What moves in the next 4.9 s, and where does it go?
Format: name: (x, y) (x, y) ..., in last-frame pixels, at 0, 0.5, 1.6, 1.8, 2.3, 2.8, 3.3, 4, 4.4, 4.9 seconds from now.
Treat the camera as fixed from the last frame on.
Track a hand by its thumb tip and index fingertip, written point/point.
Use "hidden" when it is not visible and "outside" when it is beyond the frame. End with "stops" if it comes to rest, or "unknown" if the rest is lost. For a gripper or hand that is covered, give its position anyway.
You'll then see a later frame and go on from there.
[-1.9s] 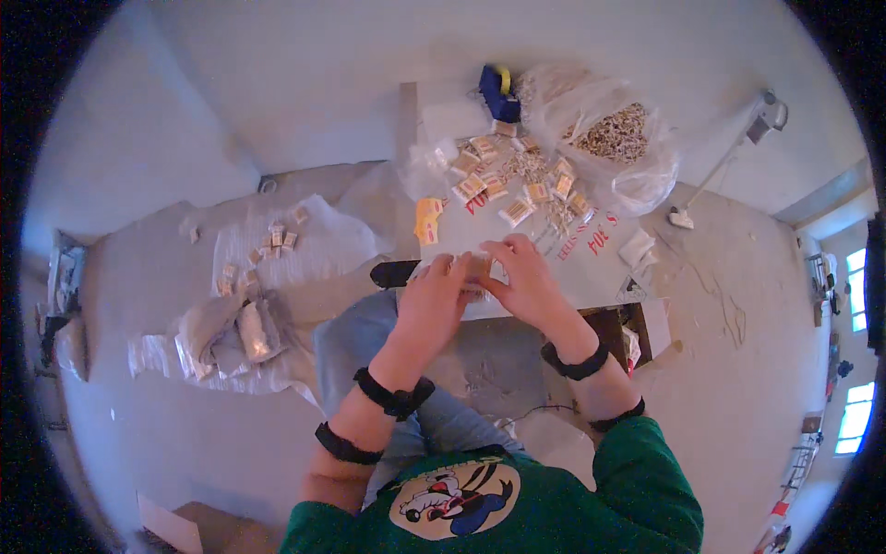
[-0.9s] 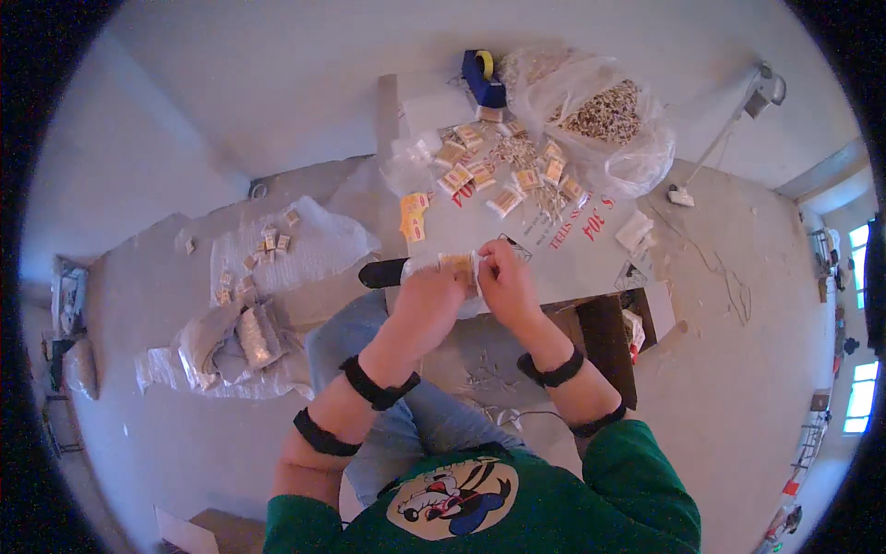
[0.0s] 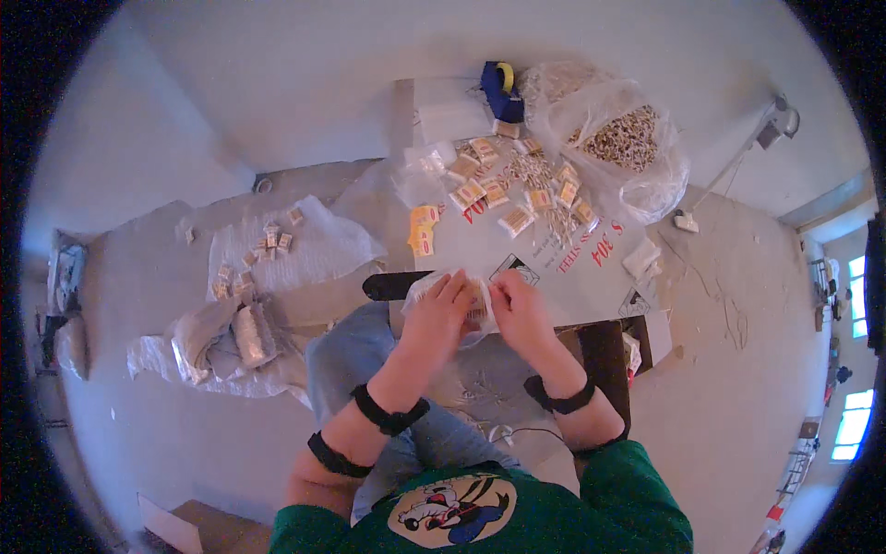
clear plastic bag of cotton swab packs: (468, 313) (466, 313) (461, 314) (466, 317) (449, 309) (438, 313) (443, 309) (459, 310) (457, 313) (456, 296)
small pack of cotton swabs: (468, 194) (468, 194) (462, 244) (438, 284) (443, 299) (434, 303) (438, 300) hidden hidden hidden
small pack of cotton swabs: (462, 166) (462, 166) (462, 166) (462, 166) (462, 166) (462, 166) (462, 166) (467, 156) (495, 179) (503, 244)
left hand: (469, 325)/(468, 291) (457, 321)/(454, 295) (435, 335)/(432, 280) (438, 325)/(440, 288) (417, 318)/(403, 288) (415, 316)/(405, 291) (422, 321)/(399, 289) (440, 309)/(418, 282) (443, 308)/(421, 287) (432, 286)/(413, 272)
right hand: (492, 290)/(498, 288) (497, 224)/(500, 224) (471, 243)/(470, 218) (458, 279)/(449, 258) (447, 287)/(432, 274) (456, 307)/(437, 291) (458, 277)/(447, 265) (470, 182)/(459, 166) (507, 189)/(515, 170) (521, 255)/(528, 231)

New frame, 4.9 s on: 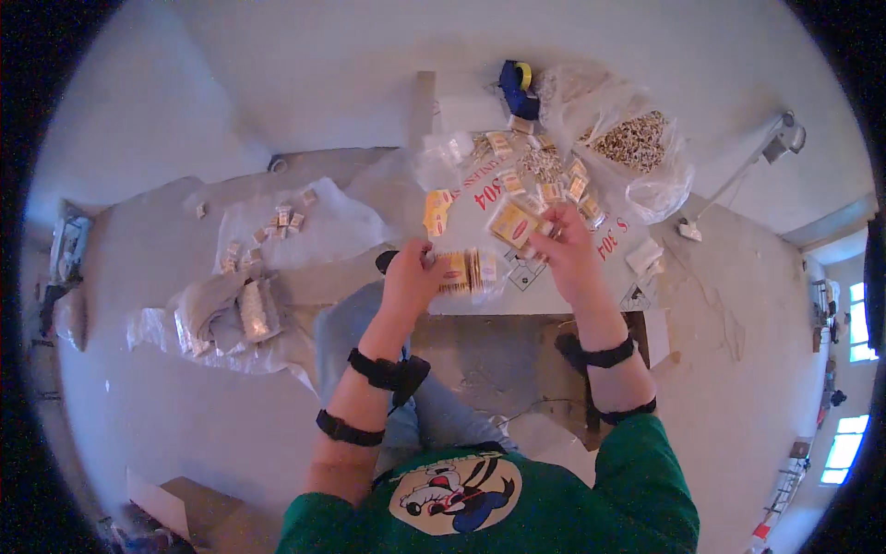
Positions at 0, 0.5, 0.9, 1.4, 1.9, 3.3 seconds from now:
clear plastic bag of cotton swab packs: (467, 274) (472, 297) (479, 292) (475, 289) stops
small pack of cotton swabs: (515, 224) (479, 267) (477, 260) (475, 261) (479, 254) (469, 259)
left hand: (444, 262)/(427, 249) (457, 271)/(451, 249) (482, 287)/(480, 255) (472, 293)/(470, 265) (475, 270)/(480, 262) (454, 287)/(461, 284)
right hand: (532, 236)/(540, 214) (494, 269)/(510, 269) (506, 252)/(515, 247) (498, 254)/(507, 252) (494, 272)/(497, 260) (478, 271)/(479, 261)

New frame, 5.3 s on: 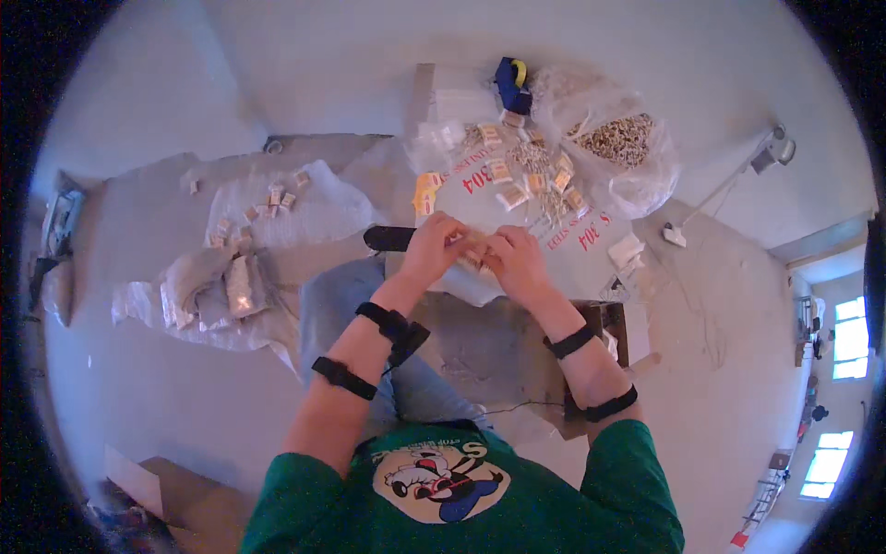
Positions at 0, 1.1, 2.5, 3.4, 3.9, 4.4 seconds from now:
left hand: (468, 245)/(463, 234) (482, 253)/(484, 226) (472, 252)/(470, 247) (469, 255)/(464, 250) (464, 255)/(468, 250) (417, 219)/(417, 210)
right hand: (487, 261)/(489, 245) (504, 242)/(504, 238) (495, 254)/(497, 249) (488, 248)/(493, 245) (488, 257)/(485, 243) (507, 228)/(508, 227)

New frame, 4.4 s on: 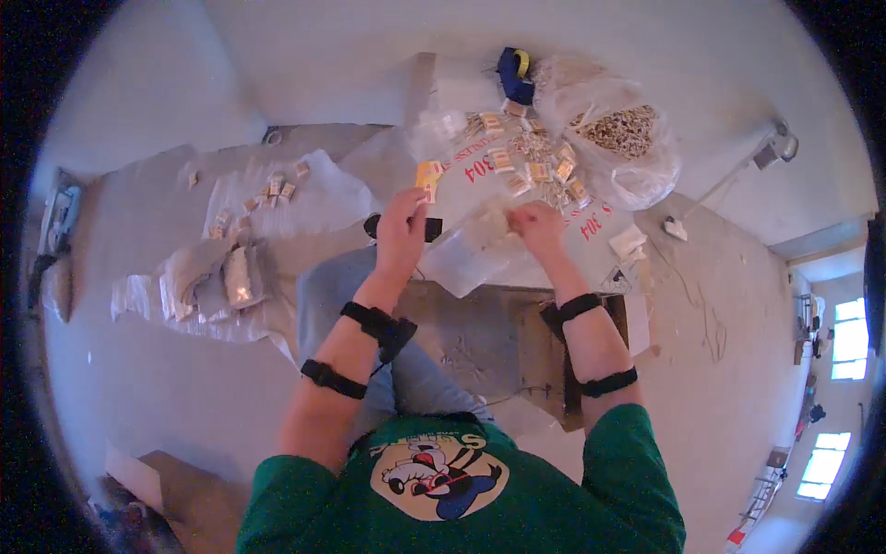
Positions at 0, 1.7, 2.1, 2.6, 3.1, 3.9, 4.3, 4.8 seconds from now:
left hand: (423, 206)/(423, 196) (497, 262)/(495, 231) (500, 258)/(492, 228) (503, 283)/(497, 233) (512, 283)/(518, 238) (513, 280)/(519, 248) (455, 258)/(446, 229) (420, 238)/(418, 236)
right hand: (514, 217)/(515, 216) (523, 257)/(523, 258) (520, 255)/(520, 257) (516, 255)/(515, 258) (516, 256)/(516, 256) (518, 253)/(515, 253) (523, 254)/(521, 255) (522, 254)/(522, 255)

